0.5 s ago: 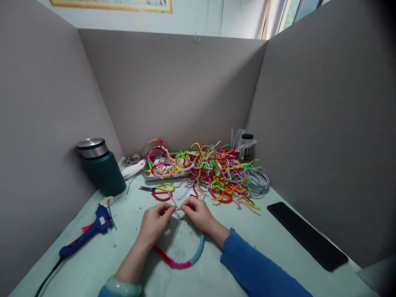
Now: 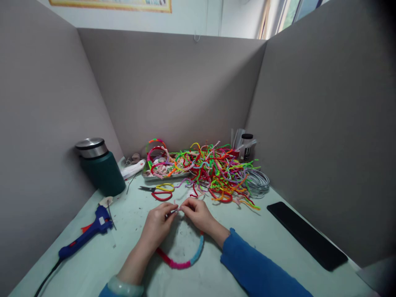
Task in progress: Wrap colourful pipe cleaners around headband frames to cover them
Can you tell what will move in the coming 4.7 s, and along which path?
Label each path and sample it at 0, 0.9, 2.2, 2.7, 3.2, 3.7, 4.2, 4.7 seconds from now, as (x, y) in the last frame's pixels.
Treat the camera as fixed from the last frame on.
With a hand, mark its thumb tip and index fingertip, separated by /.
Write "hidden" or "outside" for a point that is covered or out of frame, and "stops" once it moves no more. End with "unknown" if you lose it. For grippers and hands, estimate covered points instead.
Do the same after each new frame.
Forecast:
left hand: (176, 212)/(180, 208) (176, 216)/(179, 218) (177, 206)/(178, 218) (175, 210)/(178, 208) (176, 211)/(180, 211) (178, 210)/(178, 215) (175, 217)/(177, 220) (178, 210)/(178, 215)

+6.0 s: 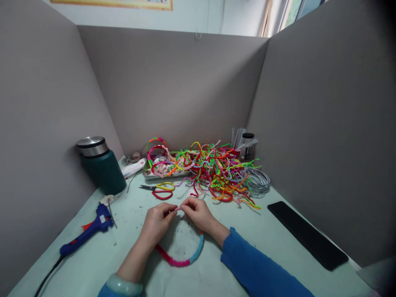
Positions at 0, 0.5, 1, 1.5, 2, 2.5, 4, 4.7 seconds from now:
left hand: (176, 210)/(179, 209) (177, 209)/(178, 212) (180, 212)/(178, 216) (175, 214)/(177, 214) (177, 212)/(175, 220) (178, 216)/(177, 220) (172, 202)/(171, 211) (175, 210)/(179, 208)

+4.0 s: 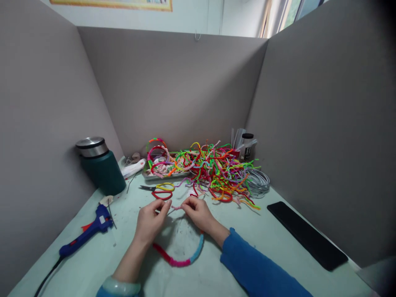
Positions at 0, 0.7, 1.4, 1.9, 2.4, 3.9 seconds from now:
left hand: (171, 203)/(170, 212) (175, 211)/(178, 208) (175, 209)/(175, 209) (179, 210)/(175, 219) (174, 214)/(174, 216) (174, 213)/(177, 218)

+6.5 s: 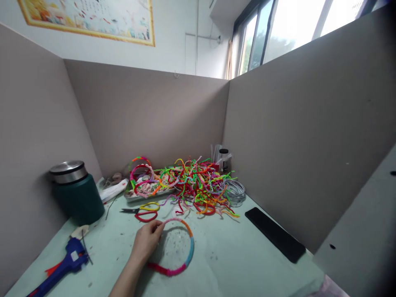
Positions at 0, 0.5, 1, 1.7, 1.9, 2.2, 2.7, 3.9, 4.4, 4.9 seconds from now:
headband wrapped in red, pink, blue and orange: (188, 260) (188, 263) (189, 264) (189, 271) stops
light pink pipe cleaner: (173, 219) (172, 221) (172, 222) (173, 228) stops
orange pipe cleaner: (202, 210) (199, 208) (202, 193) (176, 204) (174, 206) (179, 209) (183, 212) (178, 200) stops
left hand: (165, 223)/(164, 230) (167, 223)/(165, 229) (169, 222)/(166, 230) (165, 218)/(167, 211) (165, 216)/(168, 218) (173, 223)/(177, 230) (179, 228)/(184, 236) (170, 220)/(175, 229) (167, 218)/(173, 226) (170, 222)/(170, 235)

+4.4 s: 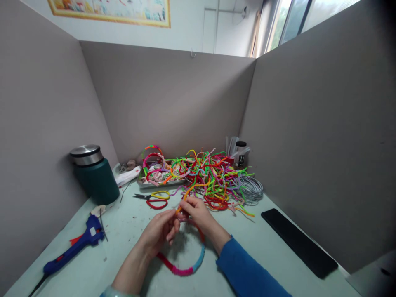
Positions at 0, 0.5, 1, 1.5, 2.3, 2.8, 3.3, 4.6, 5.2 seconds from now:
orange pipe cleaner: (191, 188) (189, 190) (171, 220) (168, 229) (176, 236) (179, 238) (186, 233) (186, 236) (169, 211)
left hand: (177, 209)/(183, 217) (180, 213)/(179, 226) (173, 206)/(173, 213) (159, 201)/(159, 203) (174, 207)/(175, 205) (171, 208)/(172, 209) (169, 206)/(169, 209) (173, 209)/(173, 214) (157, 200)/(156, 205)
right hand: (180, 202)/(181, 210) (181, 205)/(187, 215) (175, 232)/(183, 235) (181, 243)/(188, 245) (173, 213)/(177, 221) (176, 216)/(177, 222) (177, 217)/(178, 223) (175, 211)/(175, 219) (171, 219)/(168, 224)

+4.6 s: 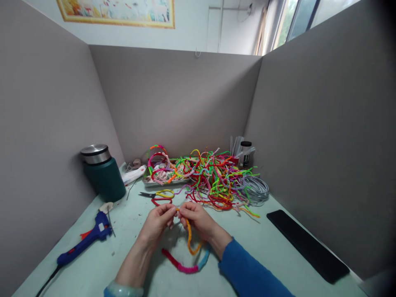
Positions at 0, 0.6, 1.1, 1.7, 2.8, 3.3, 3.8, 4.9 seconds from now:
orange pipe cleaner: (190, 234) (173, 209) (174, 204) (172, 198) (150, 207) (149, 210) (181, 196) (179, 210)
left hand: (177, 208)/(177, 212) (162, 198)/(161, 203) (161, 197)/(162, 201) (150, 198)/(153, 193) (172, 201)/(177, 201) (173, 202)/(179, 202) (160, 200)/(165, 195) (179, 208)/(179, 209)
right hand: (179, 209)/(179, 217) (175, 217)/(172, 221) (181, 208)/(180, 216) (180, 208)/(177, 214) (183, 205)/(183, 211) (182, 202)/(180, 208) (203, 189)/(202, 191) (181, 210)/(179, 216)

